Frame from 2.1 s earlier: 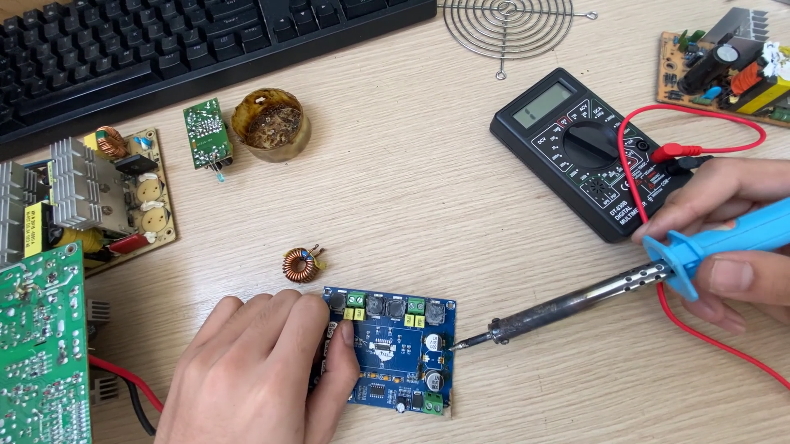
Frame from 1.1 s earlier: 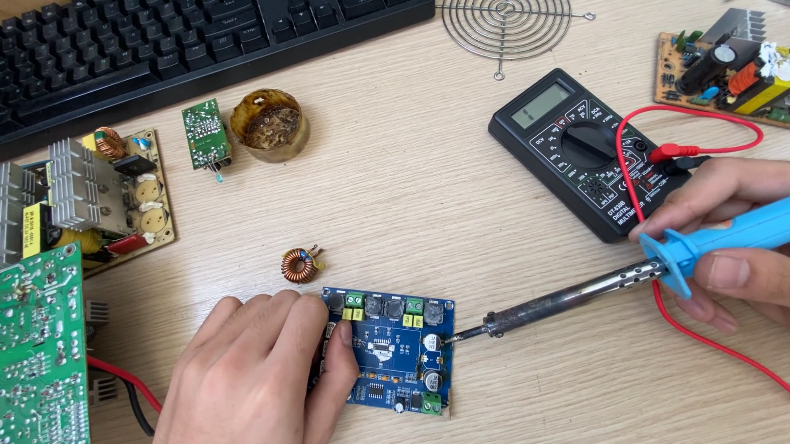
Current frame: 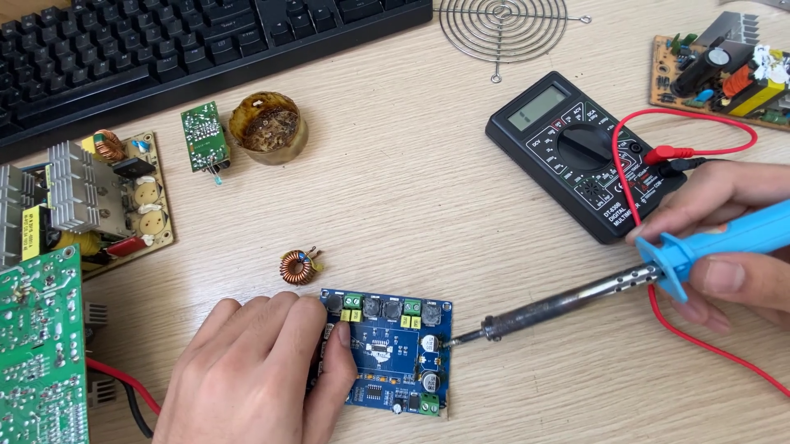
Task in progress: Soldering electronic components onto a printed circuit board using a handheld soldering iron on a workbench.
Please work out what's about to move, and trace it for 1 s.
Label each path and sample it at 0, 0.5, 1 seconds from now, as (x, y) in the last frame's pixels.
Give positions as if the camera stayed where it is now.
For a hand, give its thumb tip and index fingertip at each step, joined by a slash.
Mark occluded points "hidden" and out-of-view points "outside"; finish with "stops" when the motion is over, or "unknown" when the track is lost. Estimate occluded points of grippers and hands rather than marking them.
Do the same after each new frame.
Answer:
blue-handled soldering iron: (653, 270) (653, 268) (683, 249)
right hand: (700, 273)/(637, 237) (701, 270)/(639, 235) (730, 240)/(671, 218)

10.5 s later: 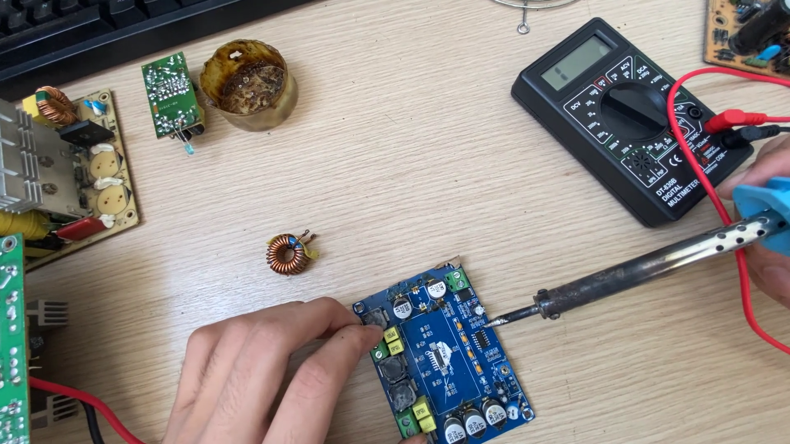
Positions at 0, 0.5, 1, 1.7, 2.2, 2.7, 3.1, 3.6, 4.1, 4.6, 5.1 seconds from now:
blue-handled soldering iron: (746, 231) (745, 233) (744, 235) (738, 237) (737, 237) (726, 222) (752, 196) (762, 176) (736, 207) (700, 220) (697, 229)
blue circuit board: (442, 358) (441, 354) (443, 356) (444, 358) (443, 360) (433, 342) (433, 335) (426, 340) (401, 378) (391, 358) (390, 356)
left hand: (425, 415)/(380, 329) (365, 354)/(377, 330) (365, 358)/(377, 330) (364, 359)/(378, 329) (364, 361)/(378, 331) (413, 399)/(369, 308) (405, 387)/(364, 300) (388, 394)/(358, 300) (348, 396)/(377, 301) (389, 422)/(379, 297) (381, 420)/(388, 298)

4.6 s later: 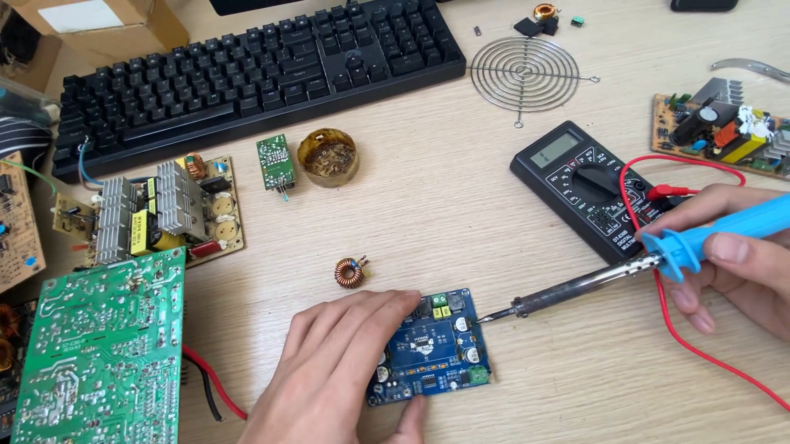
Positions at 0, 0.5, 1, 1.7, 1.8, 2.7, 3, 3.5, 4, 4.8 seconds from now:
blue-handled soldering iron: (660, 257) (657, 262) (653, 265) (651, 263) stops
left hand: (418, 401)/(415, 297) (411, 400)/(421, 299) (415, 392)/(419, 295) (418, 395)/(427, 311) (414, 391)/(440, 322) (421, 392)/(461, 321) (415, 396)/(463, 320) (412, 402)/(462, 317) (412, 398)/(460, 316) (429, 411)/(452, 327)
right hand: (708, 245)/(646, 234) (699, 252)/(638, 237) (689, 256)/(638, 239) (686, 257)/(635, 238) (685, 261)/(634, 239) (682, 261)/(631, 240) (682, 262)/(631, 239) (681, 261)/(631, 239) (678, 261)/(630, 239) (685, 258)/(631, 238)

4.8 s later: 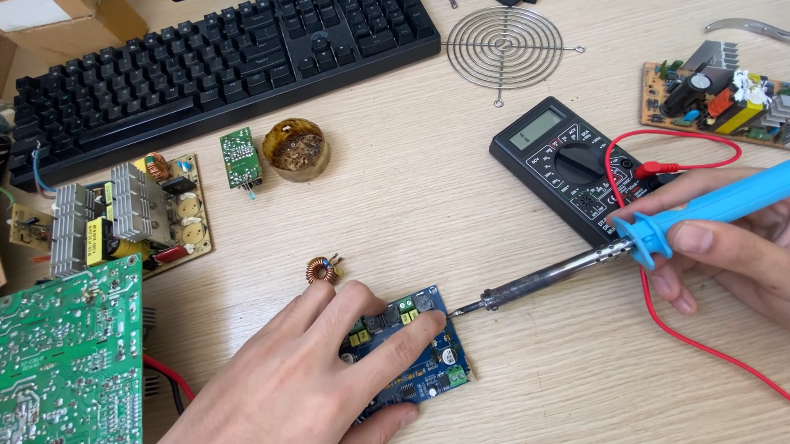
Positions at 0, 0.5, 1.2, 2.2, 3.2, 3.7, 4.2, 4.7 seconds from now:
blue-handled soldering iron: (636, 243) (662, 246) (640, 251) (634, 242) (620, 242) (619, 240) (627, 242) (619, 240)
blue circuit board: (400, 350) (409, 322) (415, 322) (414, 325) (400, 335) (400, 334) (404, 332) (398, 331)
left hand: (413, 405)/(433, 319) (389, 395)/(417, 322) (374, 357)/(404, 313) (363, 352)/(402, 316) (449, 346)/(411, 311) (446, 344)/(437, 293) (432, 352)/(402, 276) (445, 349)/(381, 327)
right hand: (676, 235)/(620, 217) (724, 191)/(629, 216) (695, 226)/(645, 218) (690, 219)/(652, 201) (664, 230)/(628, 210) (664, 226)/(628, 205) (676, 224)/(637, 205) (666, 226)/(628, 208)

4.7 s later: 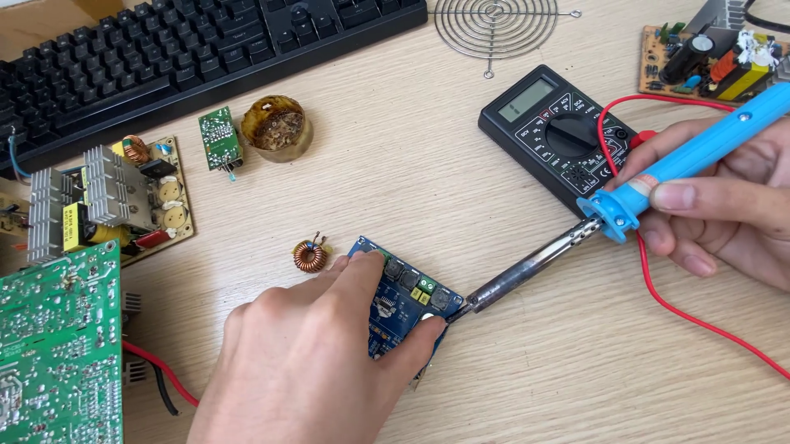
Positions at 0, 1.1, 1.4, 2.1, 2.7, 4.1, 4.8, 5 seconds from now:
blue circuit board: (386, 311) (388, 310) (387, 309) (388, 307) (392, 303) (391, 298) stops
left hand: (434, 328)/(369, 307) (436, 327)/(365, 305) (435, 326)/(366, 303) (432, 327)/(376, 292) (427, 326)/(377, 292) (431, 323)/(388, 287) (429, 324)/(389, 282) (428, 324)/(384, 287)
right hand: (661, 197)/(622, 181) (671, 194)/(626, 180) (672, 196)/(627, 179) (674, 180)/(640, 173) (679, 189)/(651, 166) (669, 192)/(639, 168) stops

